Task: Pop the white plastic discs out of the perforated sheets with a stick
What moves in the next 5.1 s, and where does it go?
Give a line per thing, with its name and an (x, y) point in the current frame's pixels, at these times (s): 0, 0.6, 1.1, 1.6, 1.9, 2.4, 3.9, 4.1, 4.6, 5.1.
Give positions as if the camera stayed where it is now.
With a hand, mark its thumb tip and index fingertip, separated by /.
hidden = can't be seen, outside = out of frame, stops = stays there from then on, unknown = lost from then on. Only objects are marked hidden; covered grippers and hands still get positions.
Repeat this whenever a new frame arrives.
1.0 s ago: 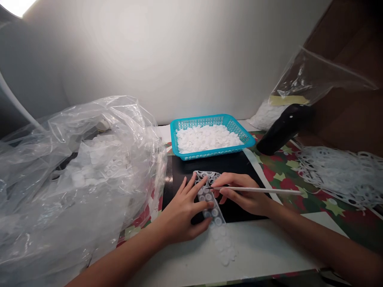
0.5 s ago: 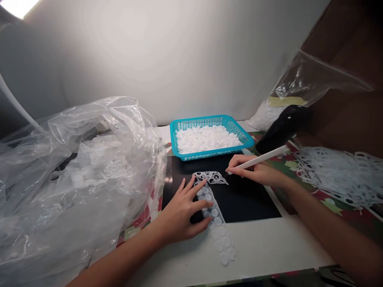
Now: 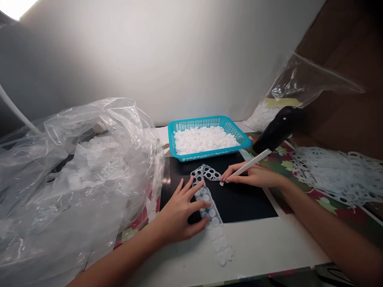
long white stick: (247, 167) (258, 150) (250, 155) (232, 191) (237, 205) (243, 190) (240, 218) (240, 214) (243, 215) (241, 199)
small white plastic disc: (222, 183) (221, 163) hidden hidden hidden hidden hidden hidden hidden hidden
left hand: (205, 219)/(211, 208) (207, 217)/(210, 208) (209, 220)/(210, 208) (213, 223)/(210, 207) stops
right hand: (228, 179)/(223, 181) (230, 157)/(225, 160) (220, 155)/(214, 154) (208, 200)/(200, 197) (209, 204)/(197, 202) (215, 179)/(203, 176) (214, 198)/(201, 193) (213, 195)/(201, 191) (212, 200)/(203, 197) (219, 180)/(207, 174)

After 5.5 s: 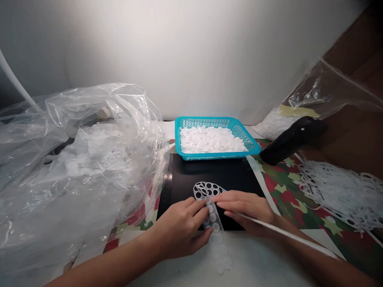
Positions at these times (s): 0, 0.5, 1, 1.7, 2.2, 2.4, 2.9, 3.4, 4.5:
long white stick: (281, 231) (256, 224) (256, 221) (257, 222) (252, 236) (263, 227) (248, 226) (248, 220) (269, 173)
small stack of white discs: hidden hidden hidden hidden hidden (213, 179) hidden hidden (241, 147)
left hand: (211, 226)/(212, 213) (210, 232)/(214, 217) (210, 233)/(214, 216) (210, 232)/(213, 217) (207, 235)/(213, 218) (209, 235)/(212, 218) (215, 238)/(212, 222) (214, 238)/(210, 225) (213, 242)/(212, 227)
right hand: (229, 213)/(217, 207) (219, 210)/(209, 205) (220, 213)/(209, 208) (220, 215)/(208, 209) (220, 206)/(206, 199) (224, 196)/(214, 190) (214, 214)/(204, 210) (215, 216)/(204, 213) (245, 156)/(241, 151)

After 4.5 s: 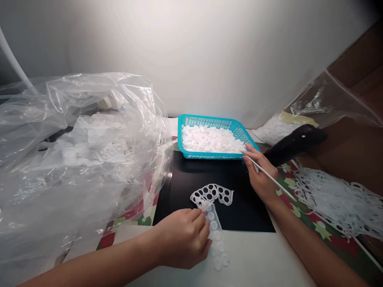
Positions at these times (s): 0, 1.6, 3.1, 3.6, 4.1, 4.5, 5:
long white stick: (269, 176) (295, 170) (248, 219) (247, 229) (261, 227) (255, 222) (251, 238)
perforated white plastic strip: (209, 209) (209, 209) (205, 198) (208, 205) (208, 202) (205, 199) (204, 197)
left hand: (211, 240)/(210, 226) (211, 237)/(208, 227) (213, 242)/(214, 225) (212, 249)/(213, 228) (212, 242)/(215, 225) (211, 241)/(215, 222) (208, 246)/(211, 224)
right hand: (246, 158)/(242, 152) (264, 153)/(259, 152) (216, 214)/(206, 211) (215, 205)/(203, 199) (220, 207)/(210, 200) (219, 214)/(209, 209) (218, 209)/(206, 203)

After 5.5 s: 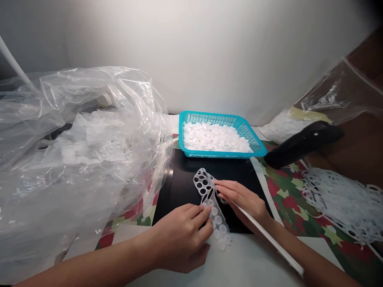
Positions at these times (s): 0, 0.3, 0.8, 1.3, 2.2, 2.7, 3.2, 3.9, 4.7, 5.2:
long white stick: (263, 233) (267, 227) (272, 230) (259, 225) (251, 244) (271, 229) (253, 225) (246, 248) (263, 223) (285, 198)
perforated white plastic strip: (211, 199) (212, 199) (209, 198) (206, 194) (204, 193) (207, 195) (204, 191) (205, 189) (211, 196) (217, 212)
small stack of white discs: (215, 182) (218, 181) hidden hidden hidden (226, 172) hidden hidden (215, 179) (240, 159)
left hand: (208, 245)/(212, 225) (208, 240)/(216, 219) (207, 228)/(213, 210) (209, 231)/(217, 217) (204, 240)/(215, 219) (205, 238)/(215, 219) (204, 233)/(212, 220) (201, 241)/(209, 229) (202, 243)/(213, 230) (201, 243)/(209, 231)
right hand: (225, 196)/(213, 189) (230, 192)/(219, 187) (227, 201)/(217, 194) (220, 212)/(211, 208) (219, 207)/(207, 202) (233, 194)/(224, 184) (215, 213)/(204, 208) (213, 212)/(199, 207) (226, 191)/(215, 185) (248, 171)/(244, 161)

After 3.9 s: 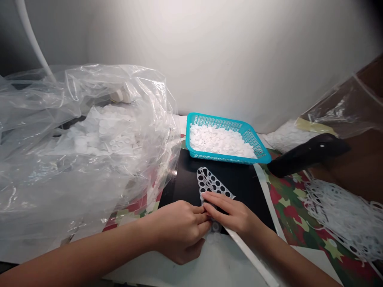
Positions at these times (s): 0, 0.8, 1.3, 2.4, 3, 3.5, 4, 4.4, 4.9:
long white stick: (247, 251) (266, 227) (290, 205) (263, 211) (252, 215) (253, 229) (264, 233) (275, 223) (285, 233)
perforated white plastic strip: (208, 190) (214, 197) (219, 214) (207, 200) (204, 188) (204, 189) (212, 191) (214, 192) (211, 195)
small stack of white discs: hidden (219, 180) (246, 164) hidden hidden hidden hidden hidden hidden
left hand: (202, 240)/(210, 230) (203, 243)/(214, 230) (202, 243)/(210, 232) (202, 196)/(205, 176) (219, 271)/(223, 229) (216, 260)/(219, 232) (206, 260)/(216, 235) (206, 260)/(208, 241) (208, 249)/(209, 241)
right hand: (215, 213)/(202, 207) (230, 194)/(220, 186) (253, 176)/(250, 165) (225, 212)/(216, 213) (219, 211)/(210, 210) (216, 218)/(207, 213) (223, 199)/(213, 191) (233, 193)/(222, 187) (236, 205)/(225, 201)

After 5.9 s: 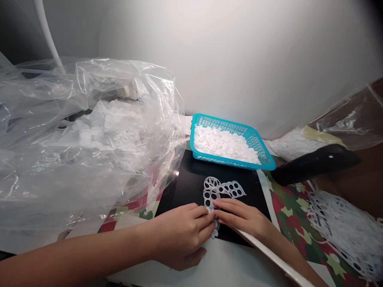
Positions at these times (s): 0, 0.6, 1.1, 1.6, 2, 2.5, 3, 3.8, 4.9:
long white stick: (268, 254) (273, 240) (263, 256) (264, 256) (266, 252) (248, 254) (295, 230) (275, 252) (277, 246)
left hand: (206, 252)/(218, 227) (205, 254)/(216, 228) (210, 239)/(212, 233) (206, 235)/(206, 230) (206, 235)/(205, 231) (205, 237)/(206, 233) (205, 235)/(205, 232) (206, 234)/(204, 233) (207, 235)/(211, 224)
right hand: (224, 220)/(213, 214) (237, 198)/(226, 189) (219, 226)/(210, 221) (218, 228)/(211, 221) (219, 229)/(211, 223) (220, 219)/(209, 212) (256, 201)/(250, 190) (227, 226)/(217, 222) (226, 228)/(217, 223)

